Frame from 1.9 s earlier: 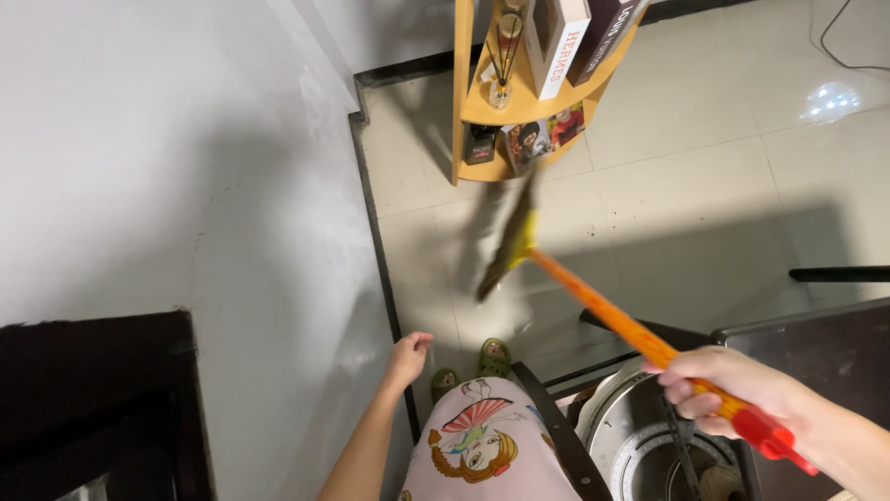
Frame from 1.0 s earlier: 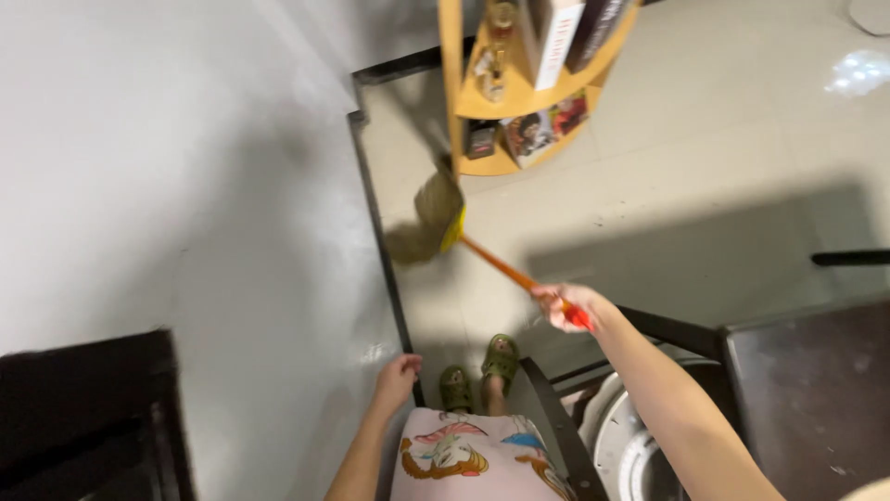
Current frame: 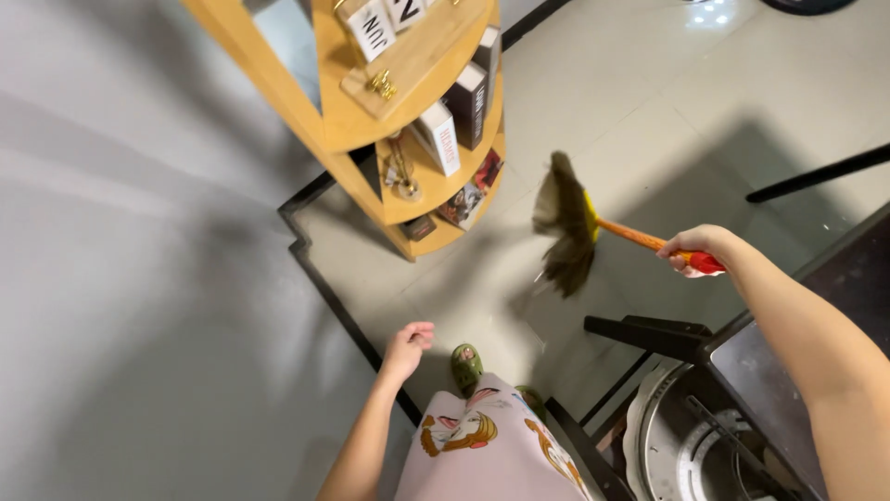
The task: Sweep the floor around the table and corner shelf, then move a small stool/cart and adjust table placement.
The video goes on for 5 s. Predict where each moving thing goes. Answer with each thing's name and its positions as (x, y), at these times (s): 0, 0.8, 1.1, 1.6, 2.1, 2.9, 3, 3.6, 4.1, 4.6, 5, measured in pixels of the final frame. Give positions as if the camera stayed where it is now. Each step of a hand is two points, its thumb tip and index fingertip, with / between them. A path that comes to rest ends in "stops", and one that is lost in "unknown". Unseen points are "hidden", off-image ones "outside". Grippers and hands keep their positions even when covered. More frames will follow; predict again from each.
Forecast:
grass broom with orange handle: (612, 227) (606, 252) (655, 207) (713, 58) outside outside stops
wooden corner shelf: (389, 97) (389, 97) (389, 97) (389, 97) (389, 97) (389, 97) (389, 97) (394, 19) (398, 13) (411, 12) (408, 8)
left hand: (419, 337)/(431, 325) (473, 281)/(482, 277) (516, 242)/(525, 240) (603, 64)/(617, 60) outside (385, 167)/(373, 177) (359, 172)/(338, 180) (333, 145)/(321, 148) (347, 130)/(315, 120) (331, 127)/(324, 123) (334, 134)/(320, 130)
right hand: (657, 253)/(665, 256) (693, 267)/(683, 262) (747, 217)/(737, 213) outside outside outside outside outside outside outside outside

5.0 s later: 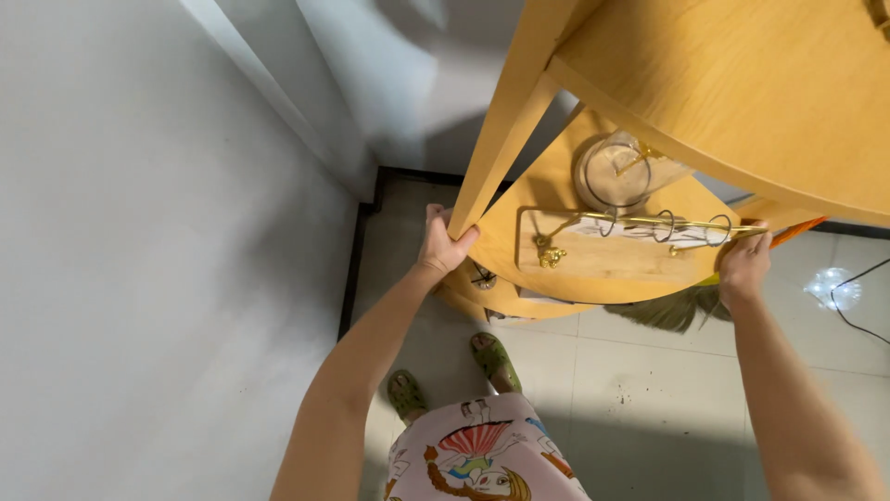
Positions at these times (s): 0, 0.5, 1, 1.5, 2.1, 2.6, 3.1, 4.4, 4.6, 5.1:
wooden corner shelf: (633, 188) (627, 191) (622, 186) (617, 185) (615, 181) (609, 179) (616, 169) (598, 177) (596, 177) (566, 200)
left hand: (477, 228)/(471, 212) (478, 232)/(475, 225) (475, 230)/(472, 221) (475, 230)/(468, 220) (472, 233)/(465, 222) (471, 229)/(456, 214) (475, 229)/(465, 206) (468, 236)/(461, 230) (468, 235)/(462, 231) (438, 273)/(420, 235)
right hand: (761, 222)/(740, 228) (761, 223)/(744, 224) (755, 223)/(738, 228) (758, 224)/(739, 228) (752, 222)/(736, 224) (747, 218)/(731, 221) (747, 229)/(735, 233) (739, 215)/(733, 214) (739, 219)/(737, 216) (584, 342)/(595, 330)

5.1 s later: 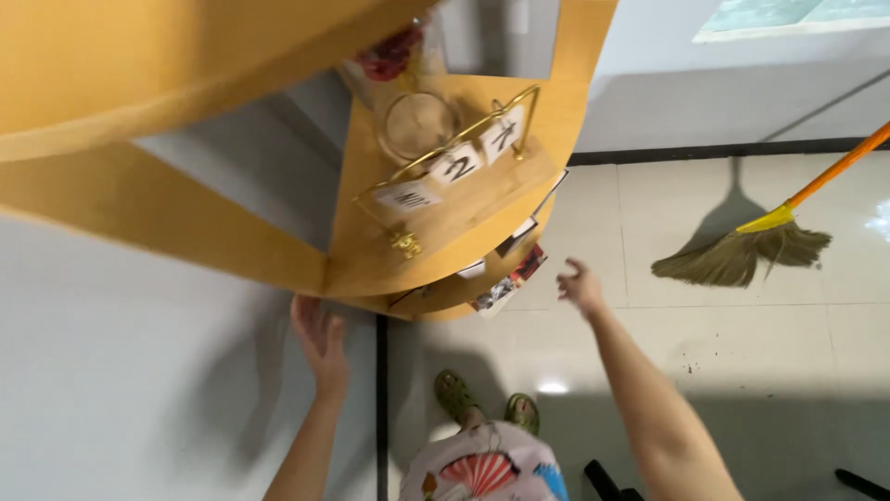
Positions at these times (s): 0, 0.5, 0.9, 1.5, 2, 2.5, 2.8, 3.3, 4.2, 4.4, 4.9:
wooden corner shelf: (417, 167) (410, 202) (404, 207) (404, 196) (390, 189) (388, 189) (379, 192) (394, 199) (467, 230) stops
photo print of two children: (509, 283) (509, 283) (509, 283) (509, 283) (509, 283) (509, 283) (509, 283) (509, 283) (509, 251) (528, 255) (524, 246)
left hand: (337, 319)/(301, 293) (391, 318)/(366, 313) (384, 313)/(377, 307) (405, 309)/(394, 300) (390, 303)/(382, 296) (380, 294)/(376, 287) (377, 297)/(370, 291) (380, 304)/(369, 296) (466, 289)/(461, 279) (481, 272)/(477, 270) (471, 273)/(465, 270)
right hand: (560, 278)/(565, 259) (501, 271)/(531, 237) (505, 269)/(542, 232) (516, 251)/(547, 206) (506, 252)/(541, 213) (496, 258)/(536, 224) (496, 256)/(537, 222) (499, 252)/(534, 212) (513, 266)/(528, 255) (520, 299)/(544, 292) (511, 294)/(525, 279)

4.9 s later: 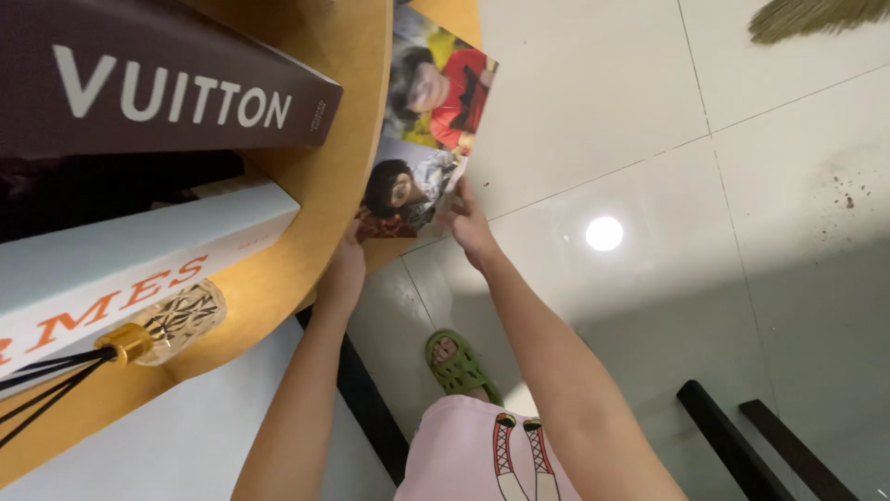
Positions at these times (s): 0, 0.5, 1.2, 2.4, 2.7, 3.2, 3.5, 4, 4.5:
grass broom with orange handle: (823, 14) (823, 14) (823, 14) outside hidden hidden outside hidden hidden
photo print of two children: (424, 136) (406, 148) (353, 264) stops
left hand: (352, 224)/(344, 219) (341, 229)/(334, 227) (641, 416)/(611, 404) unknown
right hand: (443, 217)/(463, 178) (422, 233)/(446, 191) (653, 297)/(654, 235) unknown

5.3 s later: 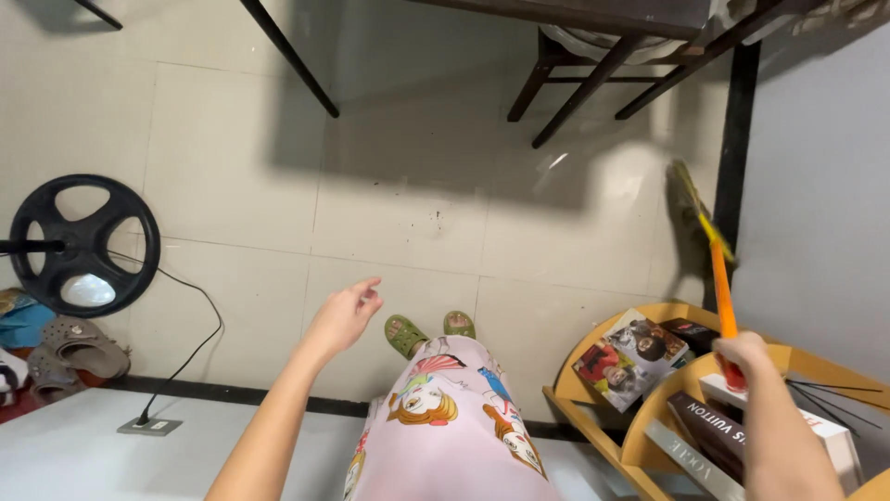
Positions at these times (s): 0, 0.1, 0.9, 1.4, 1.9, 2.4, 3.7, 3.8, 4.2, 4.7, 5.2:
grass broom with orange handle: (718, 259) (695, 248) (685, 245) (436, 279) (276, 254) (525, 245) (365, 232) (321, 230) (208, 227) (427, 285) (159, 263)
left hand: (379, 300)/(377, 280) (380, 313)/(379, 293) (406, 298)/(403, 281) (279, 330)/(280, 313) (176, 298)/(181, 283) (314, 287)/(316, 272) (135, 318)/(143, 306) (126, 326)/(135, 313) (134, 319)/(146, 307) (141, 331)/(151, 320) (116, 352)/(125, 343)
right hand: (715, 348)/(719, 356) (666, 321)/(676, 322) (702, 369)/(704, 368) (392, 338)/(396, 341) (274, 310)/(273, 313) (661, 433)/(666, 411) (351, 295)/(356, 297) (314, 306)/(324, 305) (285, 346)/(289, 310) (435, 396)/(442, 387) (188, 307)/(188, 313)

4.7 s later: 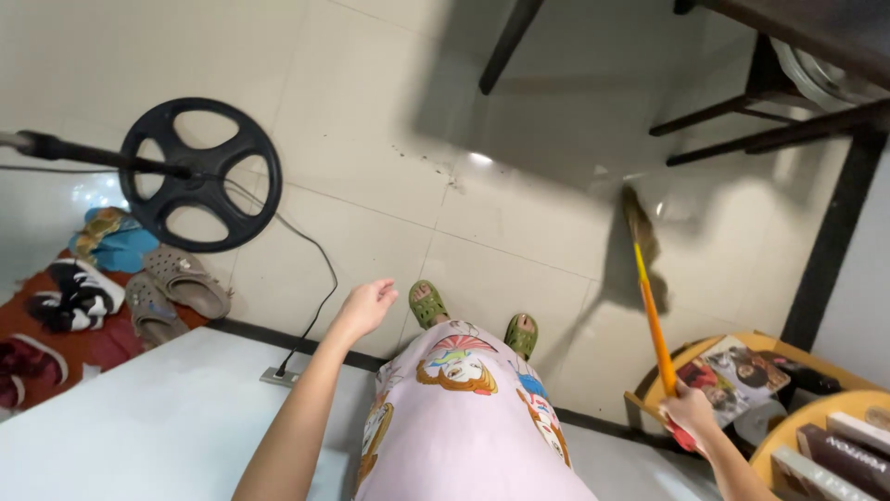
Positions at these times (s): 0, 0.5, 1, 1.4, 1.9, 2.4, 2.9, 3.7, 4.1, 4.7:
grass broom with orange handle: (648, 295) (434, 230) (544, 198) (682, 319) (580, 282) (475, 160) (443, 201) (432, 168) (360, 31) (331, 156)
left hand: (393, 293)/(388, 281) (366, 310)/(361, 300) (403, 290)/(398, 280) (454, 272)/(449, 261) (403, 292)/(397, 283) (400, 297)/(390, 292) (452, 354)/(440, 351) (453, 297)/(443, 300) (432, 242)/(424, 247) (366, 258)/(361, 260)
right hand: (657, 402)/(658, 394) (459, 280)/(461, 286) (680, 410)/(680, 357) (688, 438)/(698, 412) (609, 333)/(614, 335) (539, 181)/(545, 182) (609, 270)/(607, 264) (510, 88)/(486, 93) outside (517, 87)/(479, 94)

